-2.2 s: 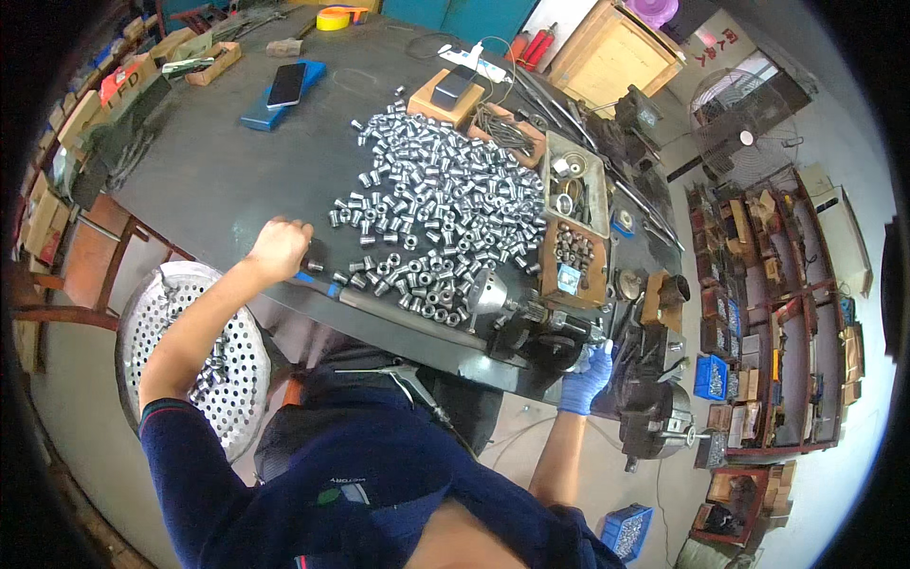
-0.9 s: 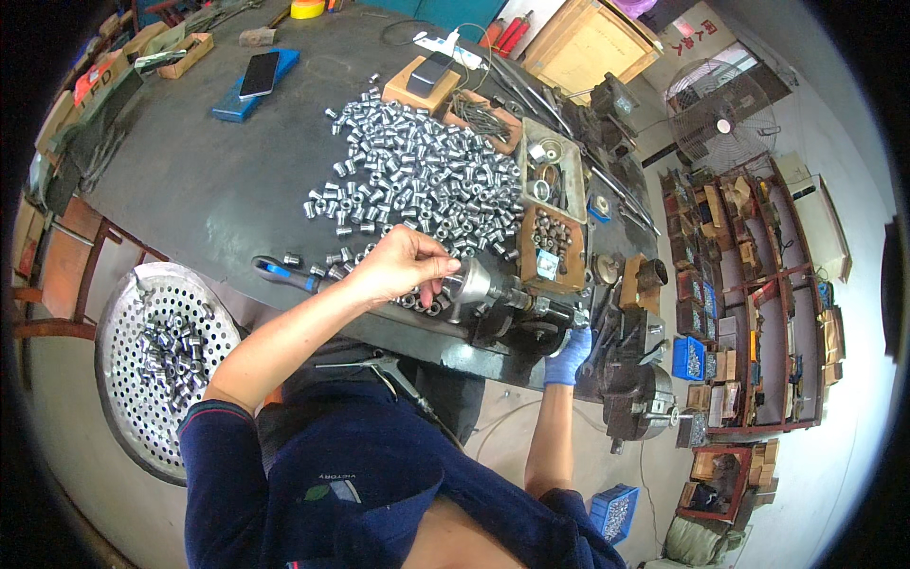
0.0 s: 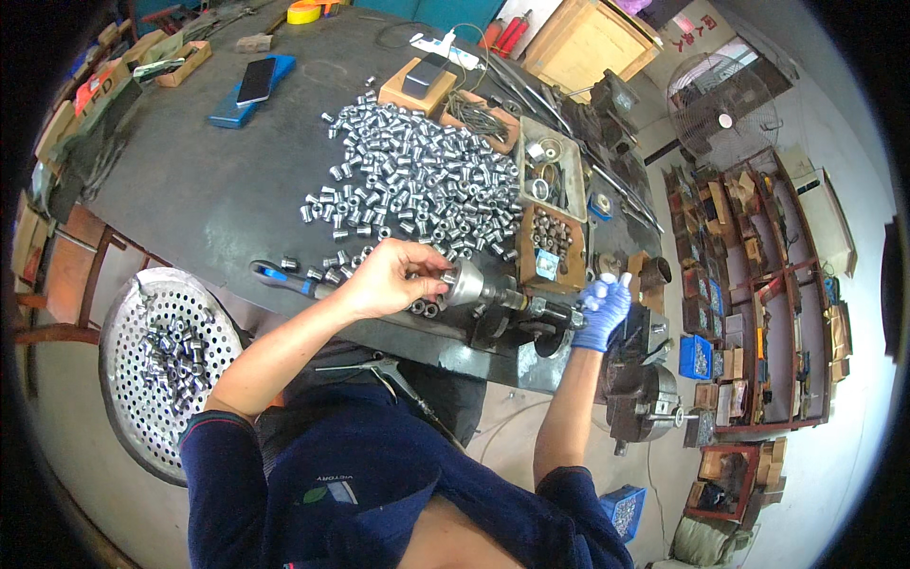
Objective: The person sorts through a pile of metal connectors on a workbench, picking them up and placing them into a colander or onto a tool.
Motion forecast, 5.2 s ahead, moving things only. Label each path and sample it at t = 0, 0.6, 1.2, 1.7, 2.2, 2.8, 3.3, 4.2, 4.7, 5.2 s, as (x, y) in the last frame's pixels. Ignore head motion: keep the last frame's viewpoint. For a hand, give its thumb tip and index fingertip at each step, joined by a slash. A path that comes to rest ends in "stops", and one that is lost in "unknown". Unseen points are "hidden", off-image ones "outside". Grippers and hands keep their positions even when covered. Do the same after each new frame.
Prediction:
small steel connector: (445, 276) (442, 275) (441, 278) (184, 331) hidden hidden hidden hidden hidden hidden
small steel connector: (289, 265) (289, 265) (289, 265) (289, 265) (287, 262) (416, 269) (446, 275) stops
metal crank handle: (599, 289) (592, 282) (577, 317) (606, 353) (576, 321) (576, 330) (576, 338) (608, 339) (582, 303) (576, 348)
left hand: (442, 290)/(450, 274) (445, 279)/(444, 282) (443, 263)/(443, 269) (196, 329)/(194, 327) (287, 268)/(285, 259) (417, 272)/(417, 268) (444, 286)/(451, 271) (444, 284)/(449, 271) (444, 286)/(449, 270) (444, 288)/(445, 279)
right hand: (631, 278)/(612, 278) (610, 272)/(597, 276) (588, 305)/(574, 308) (643, 351)/(620, 345) (588, 316)/(576, 310) (591, 320)/(576, 317) (595, 333)/(579, 335) (645, 332)/(618, 329) (596, 289)/(581, 294) (592, 341)/(579, 342)

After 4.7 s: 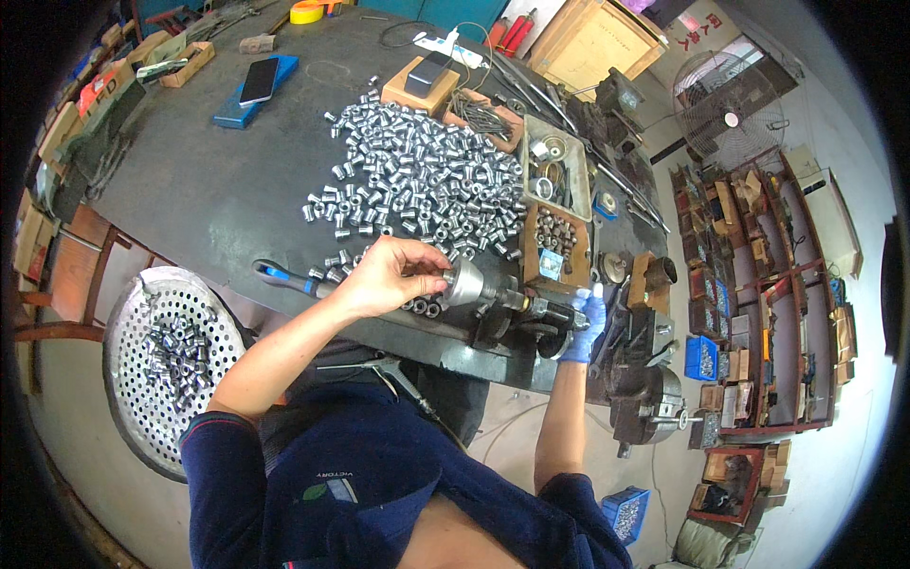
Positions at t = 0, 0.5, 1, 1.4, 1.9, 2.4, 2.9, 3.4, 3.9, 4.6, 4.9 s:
small steel connector: (445, 275) (443, 281) (440, 278) (439, 279) (439, 277) (436, 277) (434, 277) (243, 278) hidden hidden hidden
small steel connector: (316, 273) (316, 273) (316, 273) (316, 273) (316, 273) (316, 273) (316, 273) (316, 273) (316, 273) (312, 264) (399, 270)
metal crank handle: (586, 302) (579, 348) (598, 358) (582, 361) (617, 314) (579, 325) (615, 324) (579, 320) stops
left hand: (443, 285)/(449, 269) (442, 288)/(444, 279) (446, 274)/(437, 287) (445, 260)/(429, 286) (446, 263)/(434, 276) (442, 258)/(426, 284) (438, 256)/(423, 284) (239, 262)/(244, 287) (241, 289)/(233, 285) (309, 262)/(304, 256) (390, 278)/(403, 258)
right hand: (600, 288)/(585, 293) (596, 341)/(582, 341) (633, 352)/(612, 353) (611, 351)/(590, 352) (651, 304)/(629, 303) (595, 320)/(580, 323) (652, 319)/(630, 316) (592, 315)/(578, 312) (588, 318)/(577, 305) stops

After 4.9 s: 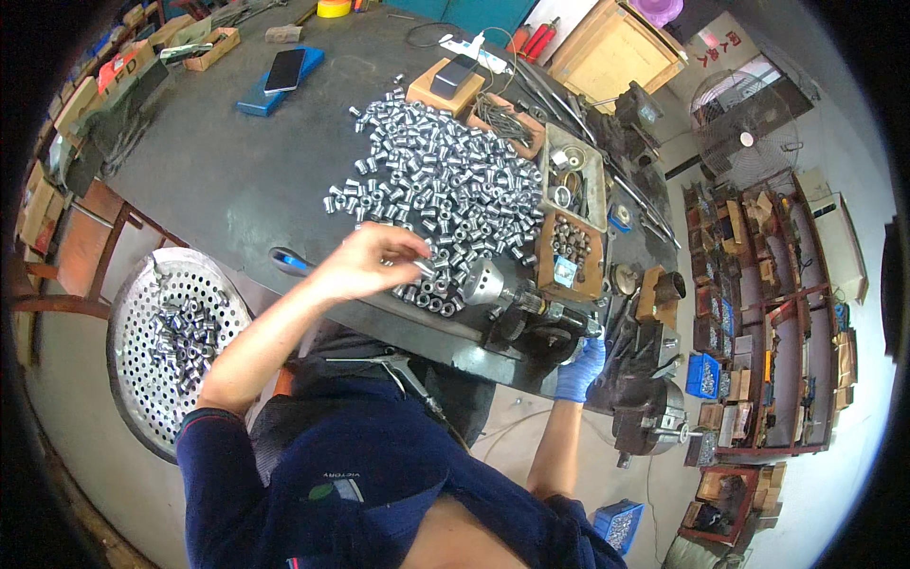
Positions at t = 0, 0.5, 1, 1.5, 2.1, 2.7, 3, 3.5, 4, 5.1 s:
small steel connector: (422, 266) (467, 276) (465, 277) (464, 276) (467, 276) (463, 276) (460, 277) (421, 268) (168, 305) hidden
small steel connector: (328, 205) (328, 205) (328, 205) (328, 205) (328, 205) (328, 205) (328, 205) (328, 205) (328, 205) (466, 272)
metal crank handle: (591, 334) (592, 342) (599, 367) (614, 364) (592, 321) (603, 297) (626, 350) (606, 294) (596, 368) (593, 334)
left hand: (413, 274)/(428, 255) (461, 278)/(469, 270) (458, 279)/(466, 271) (460, 289)/(470, 270) (461, 289)/(469, 269) (470, 268)/(457, 286) (465, 268)/(449, 288) (418, 262)/(420, 262) (175, 307)/(168, 307) (461, 275)/(470, 265)
right hand: (598, 334)/(589, 320) (605, 336)/(592, 337) (629, 358)/(605, 357) (644, 356)/(617, 356) (601, 310)/(587, 314) (618, 282)/(607, 288) (659, 344)/(636, 343) (617, 284)/(606, 289) (620, 361)/(602, 361) (599, 328)/(588, 322)

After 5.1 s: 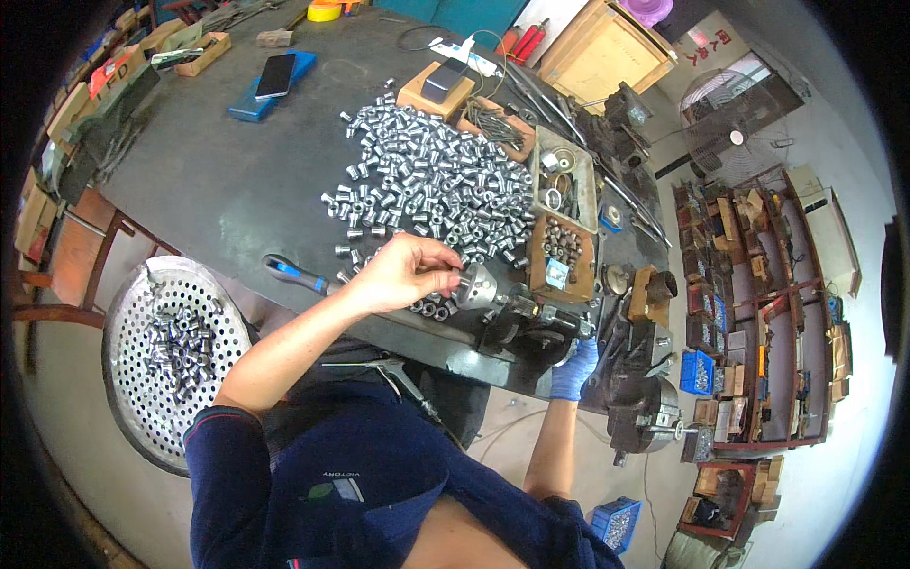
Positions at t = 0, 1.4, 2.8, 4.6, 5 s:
small steel connector: (459, 277) (464, 281) (413, 266) hidden hidden
small steel connector: (327, 199) (327, 199) (327, 199) (457, 280) (459, 281)
metal crank handle: (586, 334) (584, 319) (609, 295) (583, 341) (594, 368)
left hand: (455, 280)/(463, 270) (455, 294)/(463, 274) (409, 261)/(409, 254) (453, 284)/(460, 271) (453, 292)/(465, 275)
right hand: (592, 329)/(581, 323) (591, 306)/(580, 307) (624, 284)/(612, 290) (594, 332)/(584, 332) (619, 359)/(598, 362)

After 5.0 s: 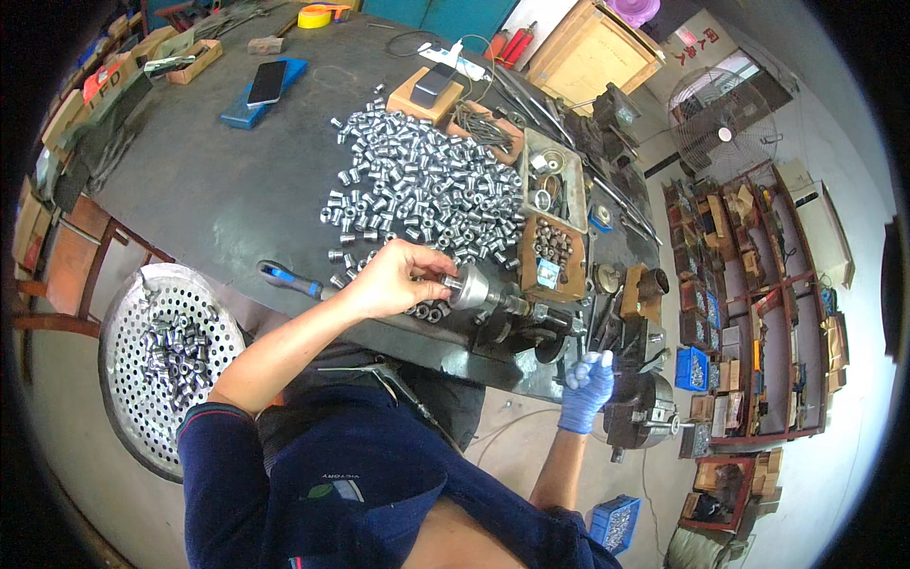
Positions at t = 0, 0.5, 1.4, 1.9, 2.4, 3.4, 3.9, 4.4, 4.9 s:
small steel connector: (451, 282) (454, 281) (449, 282) (450, 280) (173, 314) hidden hidden hidden hidden
small steel connector: hidden hidden hidden hidden hidden (330, 209) (313, 238) (452, 282) (451, 283)
metal crank handle: (587, 366) (591, 297) (612, 317) (576, 326) (609, 359) (576, 346) (573, 349) (575, 348) (588, 366)
left hand: (445, 294)/(456, 276) (447, 293)/(456, 274) (446, 281)/(446, 280) (443, 279)/(444, 274) (179, 310)/(179, 311) (330, 213)/(320, 213) (316, 246)/(309, 244) (444, 281)/(450, 276) (447, 294)/(456, 278)
right hand: (612, 356)/(591, 360) (611, 287)/(594, 291) (642, 308)/(623, 309) (584, 310)/(571, 310) (642, 349)/(621, 352) (590, 340)/(575, 344) (587, 338)/(575, 342) (590, 340)/(578, 340) (616, 354)/(595, 358)

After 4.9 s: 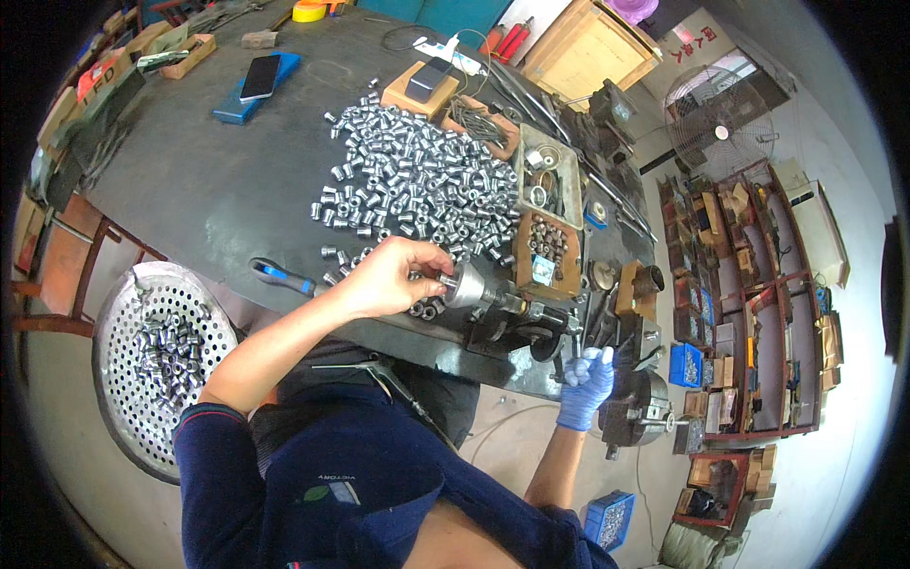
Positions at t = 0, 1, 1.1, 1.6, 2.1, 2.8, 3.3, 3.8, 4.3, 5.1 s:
small steel connector: (446, 280) (448, 280) (446, 281) (443, 284) (289, 262) hidden hidden hidden hidden hidden
small steel connector: (316, 211) (316, 211) (316, 211) (316, 211) (316, 211) (311, 206) (323, 222) (446, 277) (446, 276) (442, 283)
metal crank handle: (584, 364) (573, 313) (581, 294) (577, 359) (610, 318) (573, 320) (571, 333) (571, 345) (576, 359) (606, 298)
left hand: (442, 292)/(452, 275) (447, 286)/(452, 277) (445, 283)/(448, 274) (437, 280)/(439, 273) (283, 265)/(283, 255) (307, 204)/(304, 198) (324, 236)/(321, 229) (438, 277)/(444, 270) (442, 281)/(447, 274) (434, 291)/(447, 274)
right hand: (613, 352)/(591, 356) (580, 298)/(569, 302) (595, 280)/(582, 287) (598, 349)/(580, 351) (641, 311)/(621, 309) (575, 310)/(564, 304) (576, 321)/(566, 314) (586, 337)/(572, 338) (598, 349)/(579, 352) (634, 287)/(614, 290)

